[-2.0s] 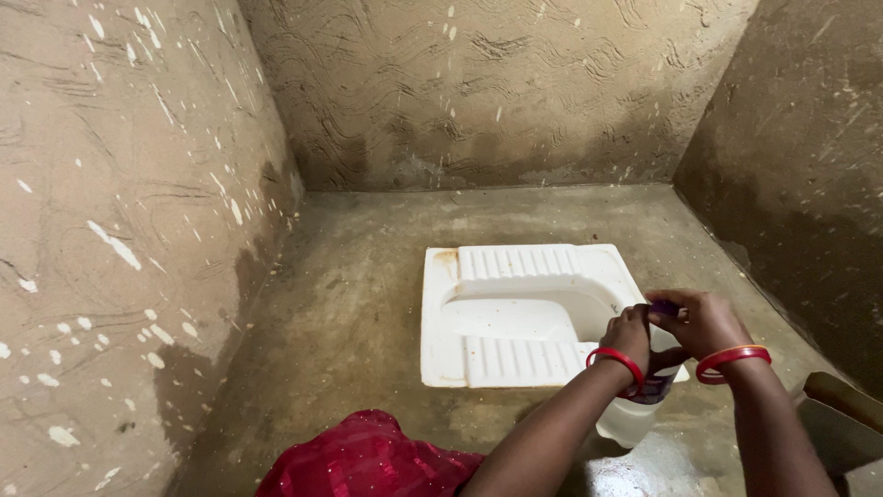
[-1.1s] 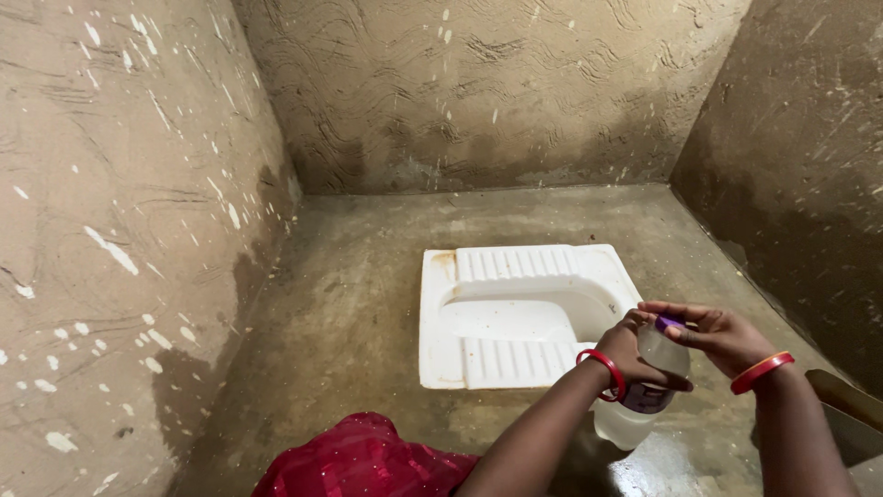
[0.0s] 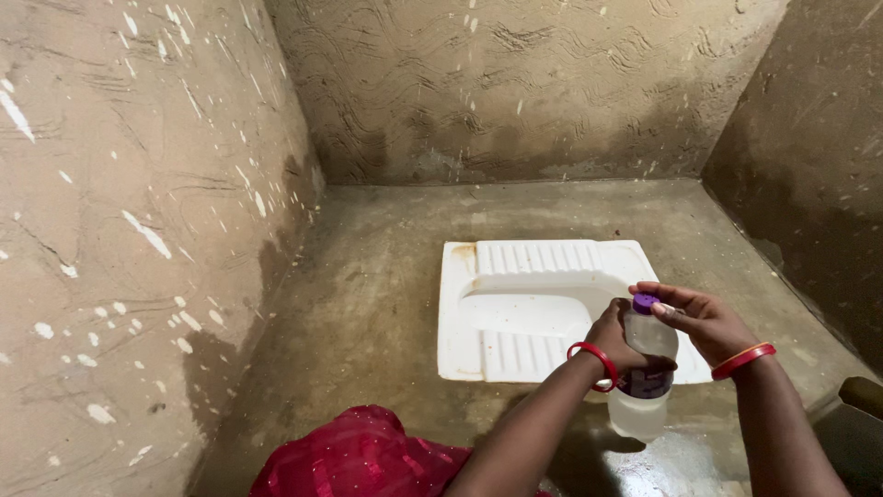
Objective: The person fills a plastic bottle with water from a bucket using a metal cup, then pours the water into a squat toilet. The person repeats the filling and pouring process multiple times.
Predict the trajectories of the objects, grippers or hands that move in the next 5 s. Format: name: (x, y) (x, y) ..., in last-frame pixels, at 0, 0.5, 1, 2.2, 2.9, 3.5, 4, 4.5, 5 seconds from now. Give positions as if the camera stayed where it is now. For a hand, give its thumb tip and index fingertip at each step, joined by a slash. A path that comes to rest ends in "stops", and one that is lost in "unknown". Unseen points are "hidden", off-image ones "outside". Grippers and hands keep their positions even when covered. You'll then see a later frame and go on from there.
purple bottle cap: (644, 301) (651, 299) (664, 307) (663, 298) (672, 312) (667, 309) (671, 302) (660, 302) (655, 298)
left hand: (673, 369)/(631, 309) (679, 366)/(636, 312) (689, 376)/(649, 312) (677, 357)/(637, 309) (690, 380)/(661, 315) (693, 376)/(657, 309) (684, 355)/(645, 308) (677, 356)/(637, 311) (682, 359)/(627, 308)
right hand: (654, 306)/(638, 290) (645, 307)/(651, 289) (651, 312)/(648, 292) (648, 299)/(658, 284) (668, 317)/(651, 296) (663, 309)/(650, 303) (655, 300)/(657, 292) (644, 302)/(656, 288) (682, 345)/(663, 332)

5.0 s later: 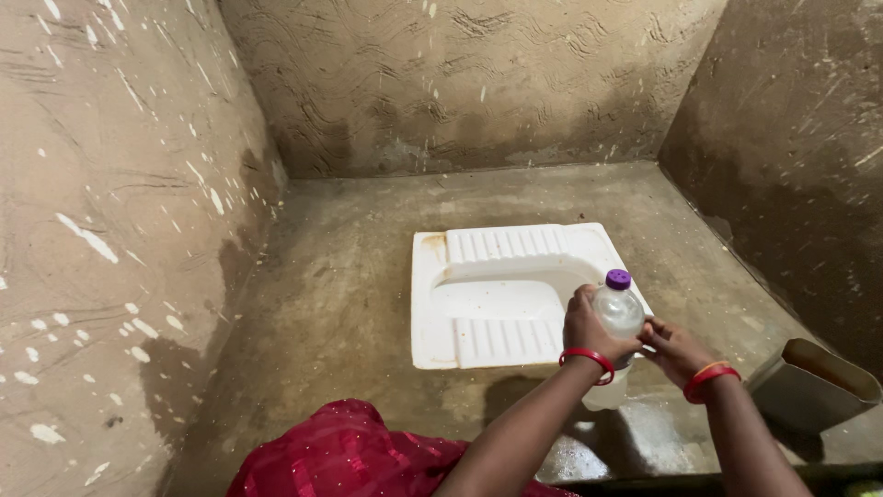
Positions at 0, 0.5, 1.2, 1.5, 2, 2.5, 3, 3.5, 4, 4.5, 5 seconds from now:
clear plastic bottle with purple label: (614, 340) (596, 318) (578, 335) (592, 314) (582, 290) (580, 266) (593, 266) (582, 258) (565, 254) (570, 200) (557, 159)
purple bottle cap: (618, 279) (589, 263) (548, 248) (561, 229) (534, 226) hidden hidden hidden hidden hidden hidden
left hand: (645, 336)/(592, 290) (620, 321)/(570, 284) (587, 292)/(541, 296) (600, 276)/(550, 261) (569, 240)/(546, 253) (558, 217)/(524, 243) (569, 216)/(571, 232) (556, 208)/(564, 225) (539, 204)/(544, 222) (543, 155)/(572, 166) (524, 111)/(536, 131)
right hand: (645, 323)/(628, 311) (581, 375)/(604, 321) (570, 356)/(577, 337) (589, 311)/(593, 320) (618, 268)/(593, 275) (570, 301)/(593, 239) (578, 281)/(601, 224) (571, 269)/(587, 219) (556, 265)/(567, 219) (561, 219)/(565, 180) (541, 180)/(556, 142)

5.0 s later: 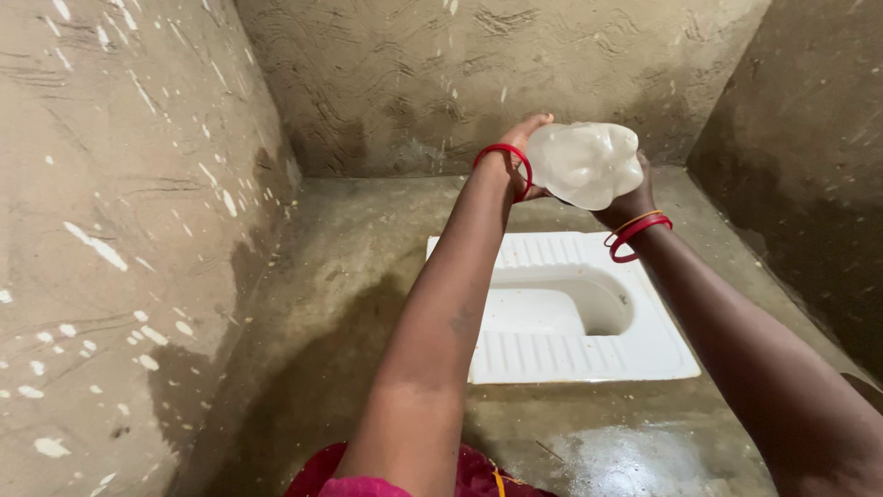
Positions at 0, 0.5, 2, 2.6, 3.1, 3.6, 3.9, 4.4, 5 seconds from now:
clear plastic bottle with purple label: (579, 164) (544, 164) (478, 165) (469, 162) (465, 161) (470, 152) (473, 148) (482, 155) (517, 191)
left hand: (547, 115)/(558, 135) (512, 121)/(526, 136) (444, 134)/(459, 145) (436, 127)/(452, 137) (427, 128)/(446, 135) (428, 125)/(443, 130) (431, 121)/(450, 125) (443, 130)/(460, 145) (487, 168)/(503, 181)
right hand: (563, 186)/(580, 148) (535, 182)/(543, 150) (481, 181)/(482, 156) (468, 178)/(468, 148) (465, 178)/(466, 147) (468, 170)/(470, 139) (470, 171)/(472, 141) (475, 185)/(480, 149) (513, 223)/(516, 185)

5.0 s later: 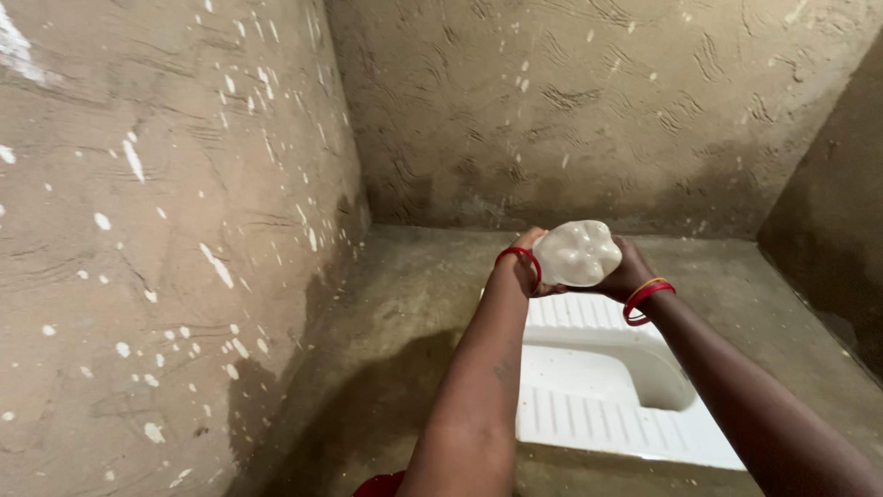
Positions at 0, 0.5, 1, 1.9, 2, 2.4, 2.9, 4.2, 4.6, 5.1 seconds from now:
clear plastic bottle with purple label: (575, 254) (599, 275) (619, 290) (646, 380) (650, 380) (654, 383) (664, 415) (696, 460) (696, 453) (691, 446)
left hand: (546, 229)/(560, 242) (576, 244)/(592, 262) (593, 250)/(605, 264) (635, 323)/(644, 333) (633, 327)/(635, 338) (644, 327)/(641, 338) (665, 356)/(662, 369) (704, 413)/(653, 397) (705, 413)/(652, 384) (704, 411)/(654, 380)
right hand: (570, 285)/(576, 248) (594, 303)/(604, 266) (648, 271)/(636, 279) (643, 324)/(634, 352) (646, 320)/(632, 349) (652, 322)/(631, 335) (676, 361)/(657, 362) (707, 416)/(691, 414) (712, 409)/(693, 415) (713, 407)/(692, 407)

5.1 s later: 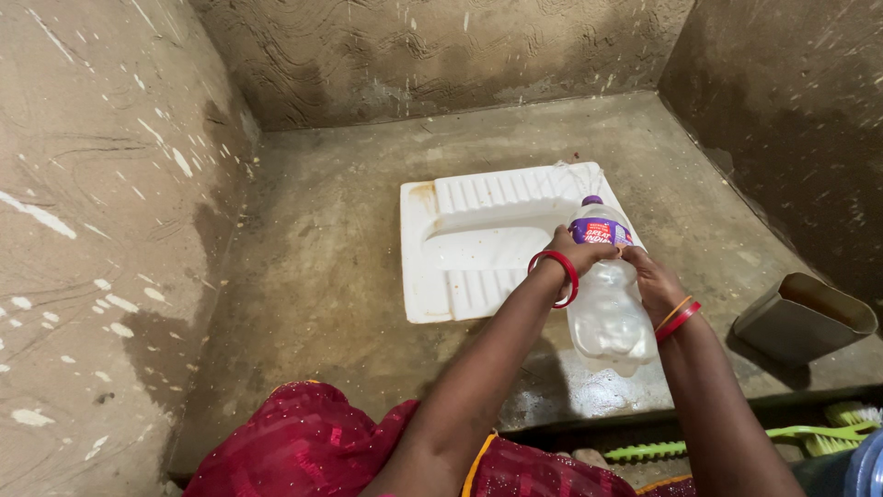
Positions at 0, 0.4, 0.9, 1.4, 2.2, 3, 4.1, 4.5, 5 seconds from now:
clear plastic bottle with purple label: (607, 287) (606, 295) (616, 300) (645, 284) (615, 245) (655, 229) (611, 212) (607, 203) (598, 193)
purple bottle cap: (592, 202) (587, 211) (620, 214) hidden hidden hidden hidden hidden hidden
left hand: (616, 254)/(573, 235) (624, 250)/(567, 244) (645, 278)/(582, 239) (679, 265)/(669, 235) (650, 211)/(639, 222) (687, 198)/(670, 205) (642, 187)/(632, 174) (636, 179)/(625, 187) (628, 174)/(621, 185)
right hand: (625, 248)/(608, 253) (623, 243)/(598, 251) (633, 247)/(610, 248) (673, 233)/(637, 238) (640, 191)/(615, 201) (635, 166)/(625, 185) (600, 160)/(596, 181) (602, 153)/(600, 174) (602, 140)/(608, 162)

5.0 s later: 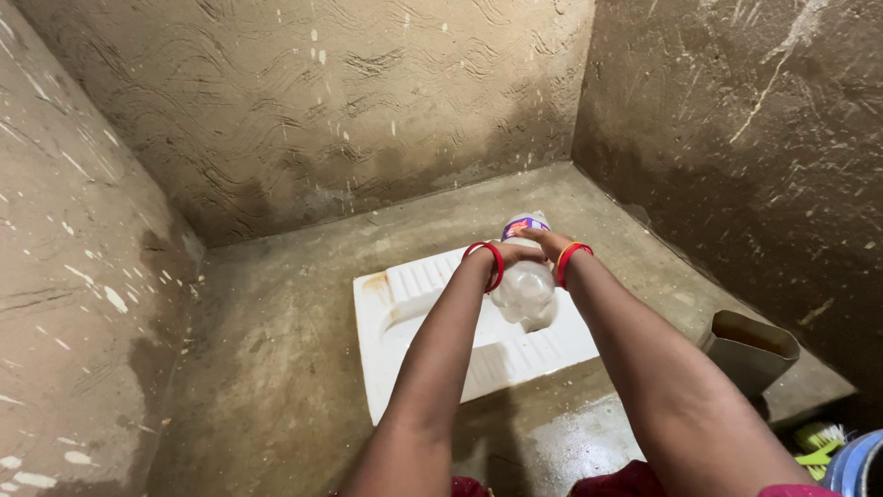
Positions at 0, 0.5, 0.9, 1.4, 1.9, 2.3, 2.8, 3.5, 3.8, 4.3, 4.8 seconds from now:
clear plastic bottle with purple label: (526, 276) (527, 275) (542, 263) (544, 264) (549, 265) (551, 239) (539, 238) (549, 264) (563, 278) (634, 323) (642, 345)
purple bottle cap: hidden hidden hidden hidden hidden hidden hidden hidden hidden (559, 278) (553, 334)
left hand: (546, 259)/(543, 267) (547, 250)/(547, 260) (559, 241)/(538, 242) (560, 245)/(535, 244) (569, 250)/(549, 253) (564, 220)/(552, 231) (542, 209)/(551, 217) (555, 229)/(557, 246) (566, 243)/(575, 257) (620, 315)/(619, 321) (597, 334)/(627, 365)
right hand: (519, 230)/(531, 246) (528, 222)/(512, 254) (554, 207)/(531, 231) (555, 211)/(532, 236) (556, 214)/(530, 243) (579, 196)/(538, 216) (552, 199)/(532, 211) (552, 229)/(535, 241) (560, 242)/(552, 255) (608, 305)/(614, 309) (638, 360)/(618, 332)

